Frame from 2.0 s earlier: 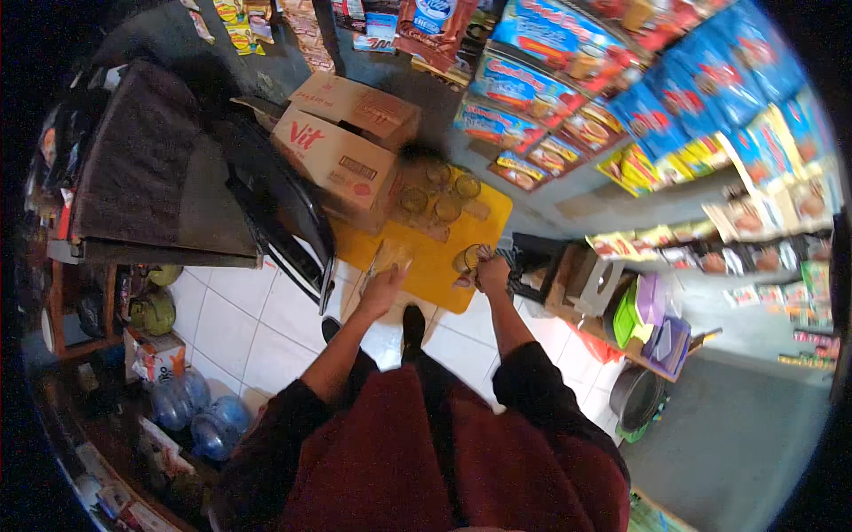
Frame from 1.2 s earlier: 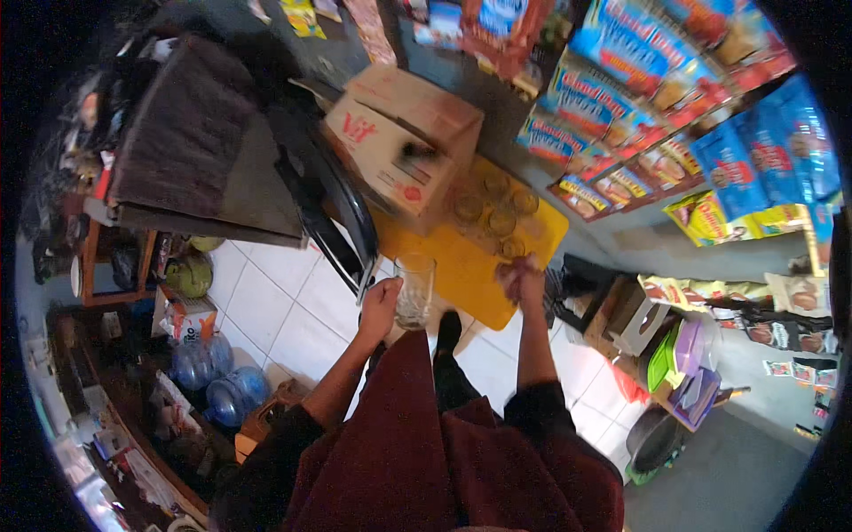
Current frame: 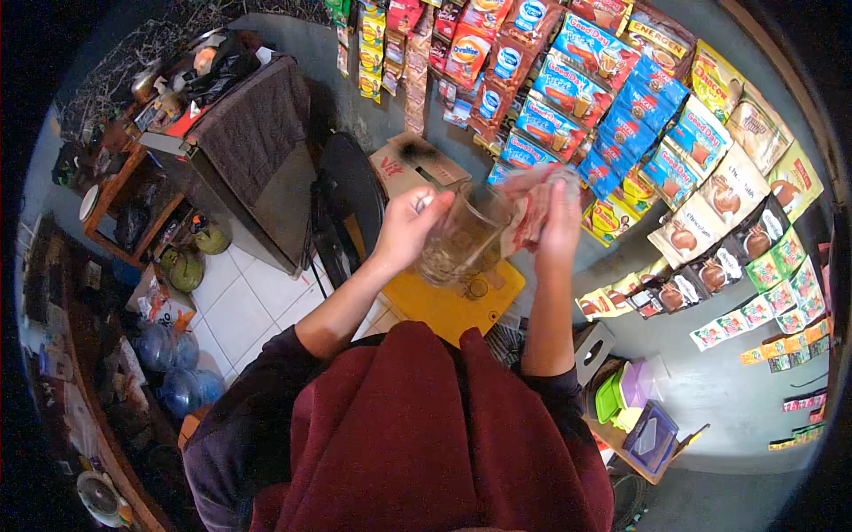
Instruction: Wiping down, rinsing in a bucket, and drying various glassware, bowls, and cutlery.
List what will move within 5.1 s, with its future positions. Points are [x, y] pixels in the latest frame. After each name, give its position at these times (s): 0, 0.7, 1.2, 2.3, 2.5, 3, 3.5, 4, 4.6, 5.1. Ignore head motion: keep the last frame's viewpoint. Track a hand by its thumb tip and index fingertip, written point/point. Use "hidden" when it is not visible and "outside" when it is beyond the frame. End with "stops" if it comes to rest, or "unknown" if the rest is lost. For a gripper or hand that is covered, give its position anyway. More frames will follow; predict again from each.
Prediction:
clear glass mug: [462, 235] [436, 239] [438, 252] [429, 254] [422, 240] [434, 251] [417, 259] [429, 283] stops
red and white striped cloth: [535, 206] [455, 239] [463, 225] [438, 236] [416, 264] [452, 239] [460, 274] [454, 313] [448, 289] [364, 209]
left hand: [454, 196]/[434, 218] [444, 281]/[439, 284] [425, 211]/[437, 222] [427, 228]/[459, 234] [394, 213]/[441, 210] [415, 227]/[433, 218] [392, 238]/[419, 241] [437, 294]/[425, 275] [433, 293]/[418, 273] [356, 223]/[355, 217]
right hand: [535, 194]/[527, 181] [440, 284]/[423, 254] [446, 261]/[456, 219] [434, 242]/[449, 210] [409, 271]/[426, 221] [464, 218]/[466, 204] [451, 280]/[445, 271] [465, 331]/[455, 325] [461, 303]/[460, 300] [402, 208]/[404, 198]

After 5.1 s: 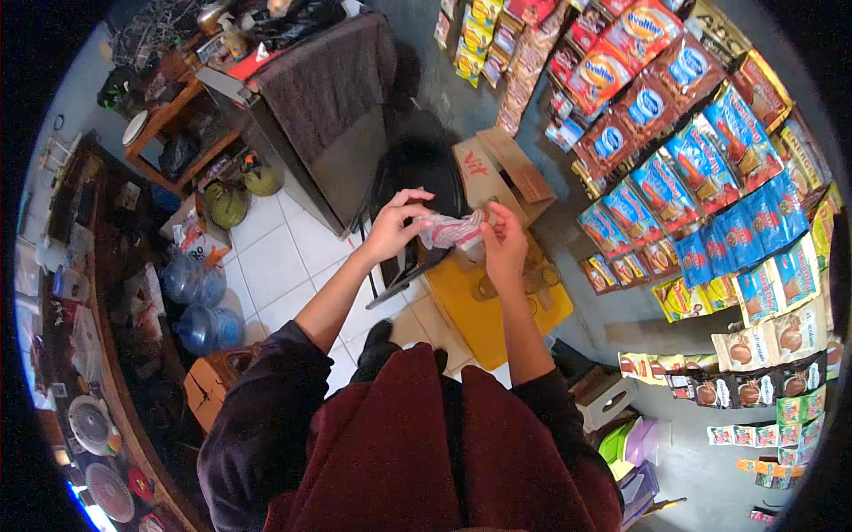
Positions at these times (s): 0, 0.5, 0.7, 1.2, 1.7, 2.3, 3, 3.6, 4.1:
red and white striped cloth: [450, 230] [393, 205] [401, 188] [416, 154] [446, 172] [493, 279] hidden hidden hidden
left hand: [430, 226]/[430, 218] [417, 201]/[422, 168] [414, 185]/[410, 174] [434, 133]/[431, 125] [475, 170]/[476, 153] [550, 500]/[565, 493] outside outside outside
right hand: [485, 224]/[490, 212] [432, 185]/[423, 178] [446, 186]/[443, 179] [463, 185]/[468, 186] [464, 300]/[481, 276] outside outside outside outside

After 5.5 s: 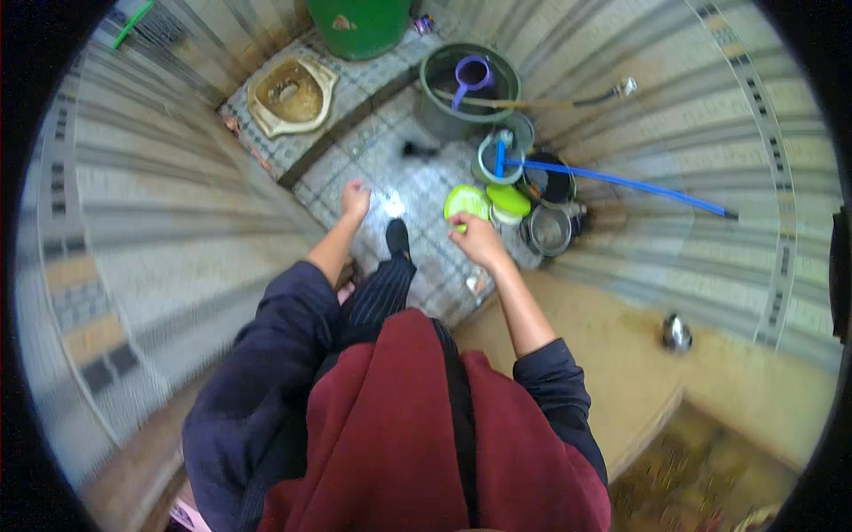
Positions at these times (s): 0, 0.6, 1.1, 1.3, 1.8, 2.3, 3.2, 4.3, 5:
small clear glass mug: hidden [361, 144] [366, 151] [358, 158] [351, 130] [338, 453] [206, 427] [97, 386] [91, 431]
clear glass mug: hidden [373, 128] [380, 134] [380, 135] [374, 68] [334, 392] [203, 365] [88, 355] [78, 412]
left hand: [368, 188]/[360, 182] [364, 162]/[346, 150] [367, 162]/[355, 151] [364, 167]/[348, 158] [373, 157]/[342, 106] [384, 442]/[301, 419] [211, 422]/[199, 411] [96, 386]/[97, 368] [94, 435]/[92, 419]
right hand: [450, 225]/[452, 215] [404, 145]/[404, 144] [383, 144]/[386, 146] [386, 148]/[390, 152] [404, 111]/[414, 117] [393, 301]/[400, 260] [219, 330]/[234, 337] [96, 336]/[99, 337] [81, 400]/[84, 399]

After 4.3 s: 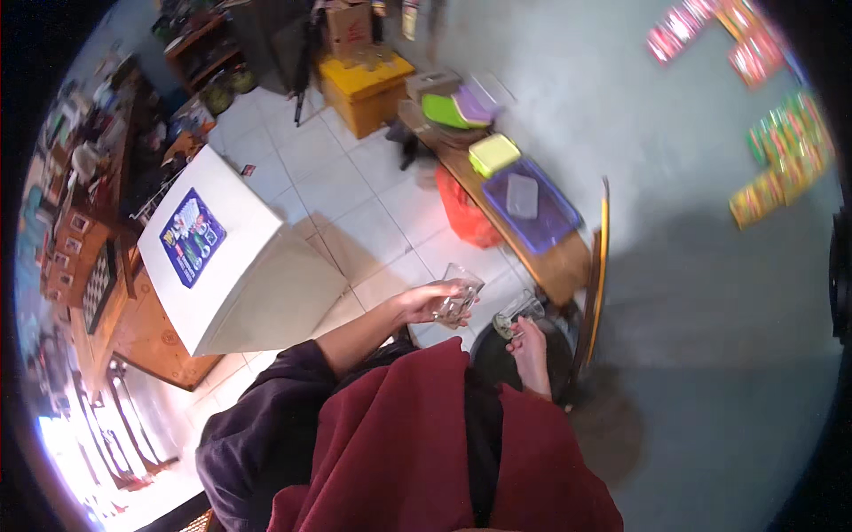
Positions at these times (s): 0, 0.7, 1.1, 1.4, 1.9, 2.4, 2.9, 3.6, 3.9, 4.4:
red and white striped cloth: hidden hidden [314, 8] [314, 8] [314, 8] [314, 12] [275, 0] [276, 5] [271, 3] outside
small clear glass mug: [455, 294] [340, 92] [293, 46] [280, 34] [274, 13] [266, 8] [255, 1] [253, 1] stops
clear glass mug: [516, 317] [383, 71] [314, 30] [291, 20] [277, 4] outside outside outside outside outside
left hand: [456, 286]/[476, 285] [331, 93]/[357, 96] [287, 51]/[308, 49] [276, 37]/[296, 36] [272, 15]/[287, 15] [264, 9]/[278, 10] [246, 9]/[265, 4] [246, 5]/[266, 4] stops
right hand: [523, 317]/[519, 324] [399, 89]/[397, 101] [323, 44]/[327, 52] [301, 33]/[304, 36] [289, 19]/[292, 19] [317, 5]/[320, 5] outside [274, 0]/[275, 4] outside/[268, 4] outside

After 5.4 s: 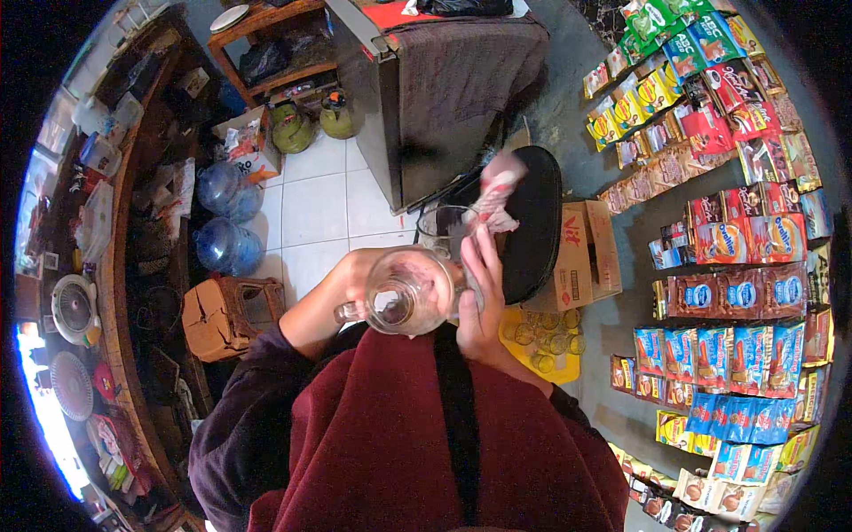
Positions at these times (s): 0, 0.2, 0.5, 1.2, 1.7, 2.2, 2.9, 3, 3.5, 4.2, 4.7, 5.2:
red and white striped cloth: [493, 199] [461, 226] [462, 252] [466, 204] [460, 295] [486, 248] [485, 385] [492, 382] [492, 359] [550, 342] [598, 378] [577, 417]
small clear glass mug: [405, 293] [401, 308] [407, 303] [401, 341] [448, 298] [440, 338] [468, 346] [459, 333] [436, 331] [522, 342] [554, 387] [549, 408]
clear glass mug: [445, 242] [451, 275] [457, 274] [465, 264] [446, 218] [466, 266] [502, 368] [505, 369] [510, 349] hidden hidden hidden
left hand: [360, 313]/[442, 293] [375, 316]/[456, 297] [353, 312]/[441, 311] [345, 350]/[437, 350] [427, 321]/[473, 279] [409, 347]/[458, 335] [459, 359]/[485, 353] [458, 336]/[470, 327] [437, 333]/[443, 321] [523, 334]/[541, 335] [568, 390]/[576, 367] [567, 398]/[565, 417]
right hand: [468, 279]/[466, 239] [468, 264]/[452, 245] [462, 294]/[464, 268] [517, 232]/[480, 205] [484, 255]/[454, 244] [488, 247]/[477, 232] [508, 375]/[507, 372] [514, 371]/[510, 370] [513, 355]/[508, 348] [528, 376]/[546, 355] [561, 399]/[579, 375] [566, 428]/[582, 413]

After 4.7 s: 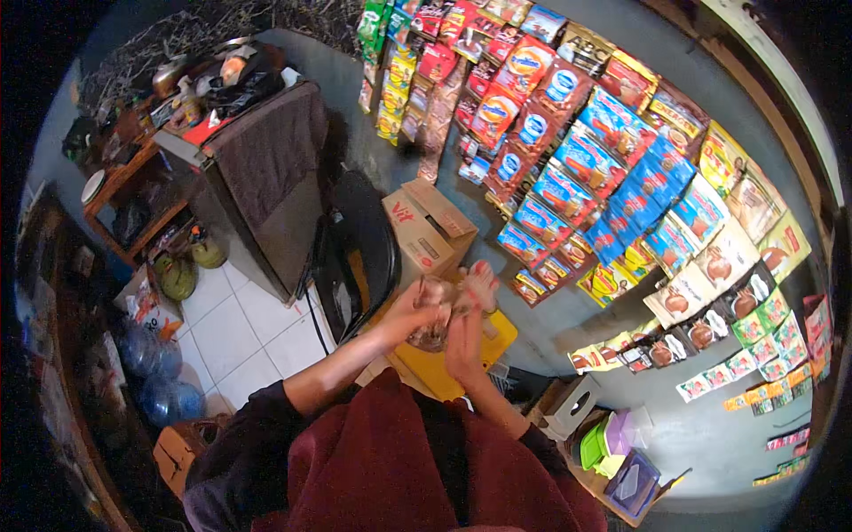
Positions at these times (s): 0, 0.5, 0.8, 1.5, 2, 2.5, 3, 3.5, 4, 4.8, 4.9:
red and white striped cloth: [475, 289] [480, 328] [517, 327] [488, 280] [504, 318] [440, 299] [400, 287] [377, 235] [375, 294] [338, 323] [342, 318]
small clear glass mug: [431, 315] [441, 334] [485, 338] [464, 316] [478, 341] [421, 312] [374, 280] [360, 238] [345, 301] [325, 322] [330, 315]
left hand: [441, 306]/[441, 289] [446, 314]/[467, 335] [465, 310]/[486, 303] [460, 292]/[481, 291] [476, 316]/[488, 314] [424, 276]/[455, 287] [357, 263]/[398, 258] [357, 223]/[388, 228] [343, 277]/[371, 289] [327, 335]/[341, 266] [332, 327]/[335, 264]
right hand: [449, 322]/[451, 294] [463, 336]/[473, 318] [500, 316]/[502, 317] [457, 347]/[481, 300] [500, 309]/[503, 325] [428, 295]/[459, 253] [403, 269]/[411, 255] [361, 267]/[366, 245] [381, 293]/[363, 285] [331, 322]/[323, 325] [335, 307]/[326, 308]

